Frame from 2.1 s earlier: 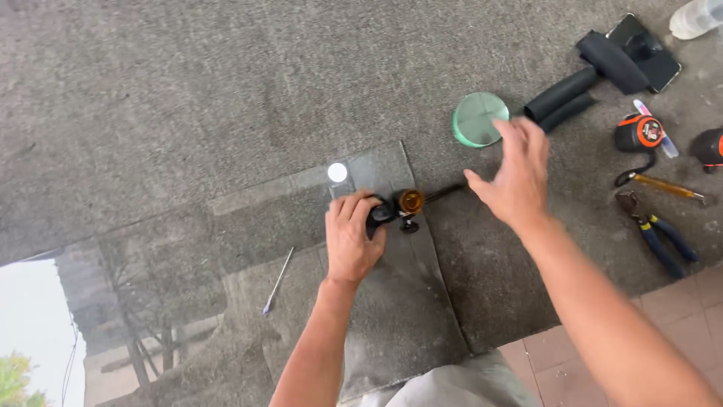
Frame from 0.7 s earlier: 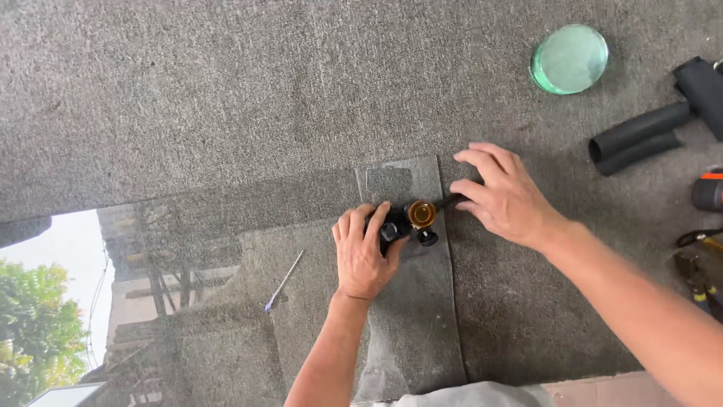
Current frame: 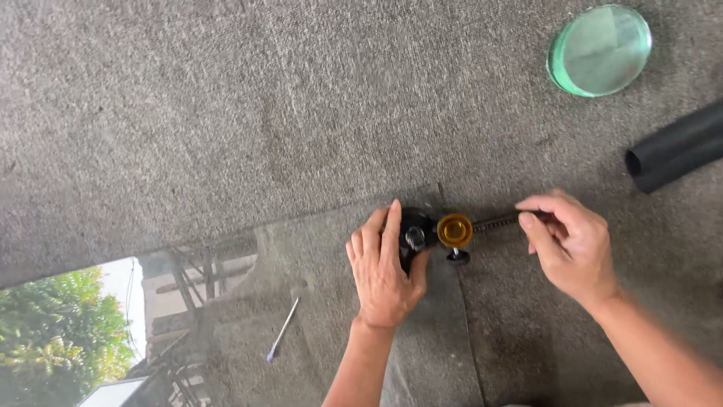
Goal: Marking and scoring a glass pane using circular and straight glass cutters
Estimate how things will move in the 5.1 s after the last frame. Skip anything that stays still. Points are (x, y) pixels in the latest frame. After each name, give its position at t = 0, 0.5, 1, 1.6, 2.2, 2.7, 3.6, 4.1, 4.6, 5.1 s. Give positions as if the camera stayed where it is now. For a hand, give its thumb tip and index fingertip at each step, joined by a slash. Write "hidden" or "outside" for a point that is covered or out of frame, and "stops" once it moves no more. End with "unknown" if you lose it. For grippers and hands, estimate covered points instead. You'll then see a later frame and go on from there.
circular glass cutter with suction cup and amber knob: (447, 232) (438, 249) (440, 248) (446, 227) (413, 212) (450, 234) (424, 247) (426, 243) (438, 234) (442, 221)
left hand: (430, 249)/(394, 204) (402, 235)/(394, 217) (409, 233)/(391, 214) (426, 243)/(402, 209) (432, 242)/(395, 213) (423, 248)/(399, 209) (424, 246)/(400, 208) (425, 247)/(401, 206) (425, 244)/(401, 207) (286, 345)/(266, 339)
right hand: (525, 218)/(518, 213) (516, 236)/(517, 229) (516, 230)/(519, 225) (526, 192)/(524, 188) (398, 127)/(389, 115) (522, 240)/(519, 240) (400, 255)/(419, 243) (394, 244)/(420, 237) (399, 206)/(431, 218) (545, 357)/(537, 358)

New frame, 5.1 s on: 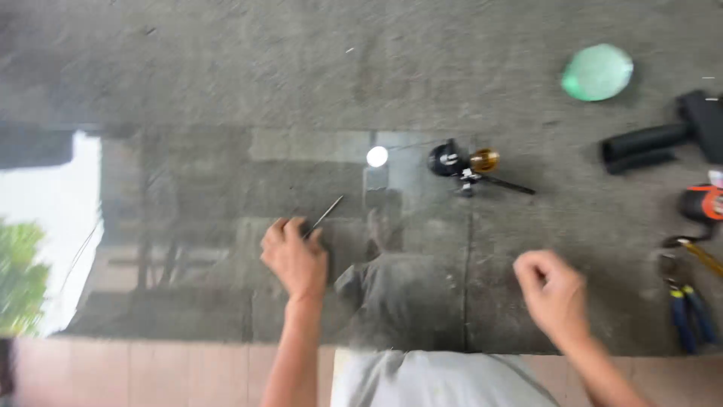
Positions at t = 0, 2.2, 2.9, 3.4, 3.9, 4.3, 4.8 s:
thin metal stick with purple tip: (324, 216) hidden hidden (629, 204) (501, 148) (449, 133) (462, 100)
right hand: (524, 265)/(518, 269) (711, 299)/(698, 301) unknown

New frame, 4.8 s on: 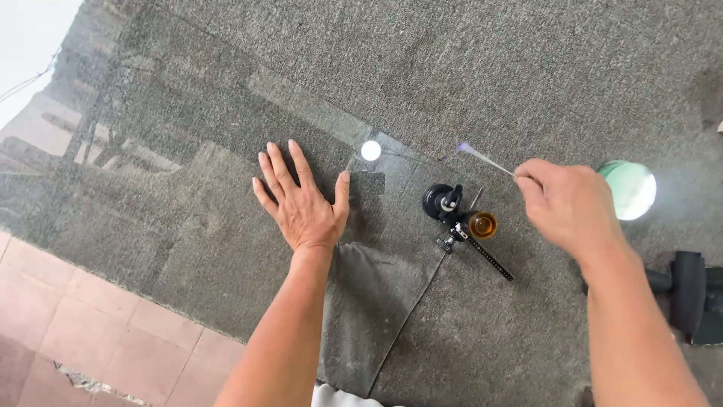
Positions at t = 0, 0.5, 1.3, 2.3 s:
thin metal stick with purple tip: (488, 161) (413, 218) (412, 222) (447, 216)
right hand: (519, 179)/(512, 182) (406, 260)/(406, 260) (412, 260)/(409, 262) (449, 260)/(446, 256)

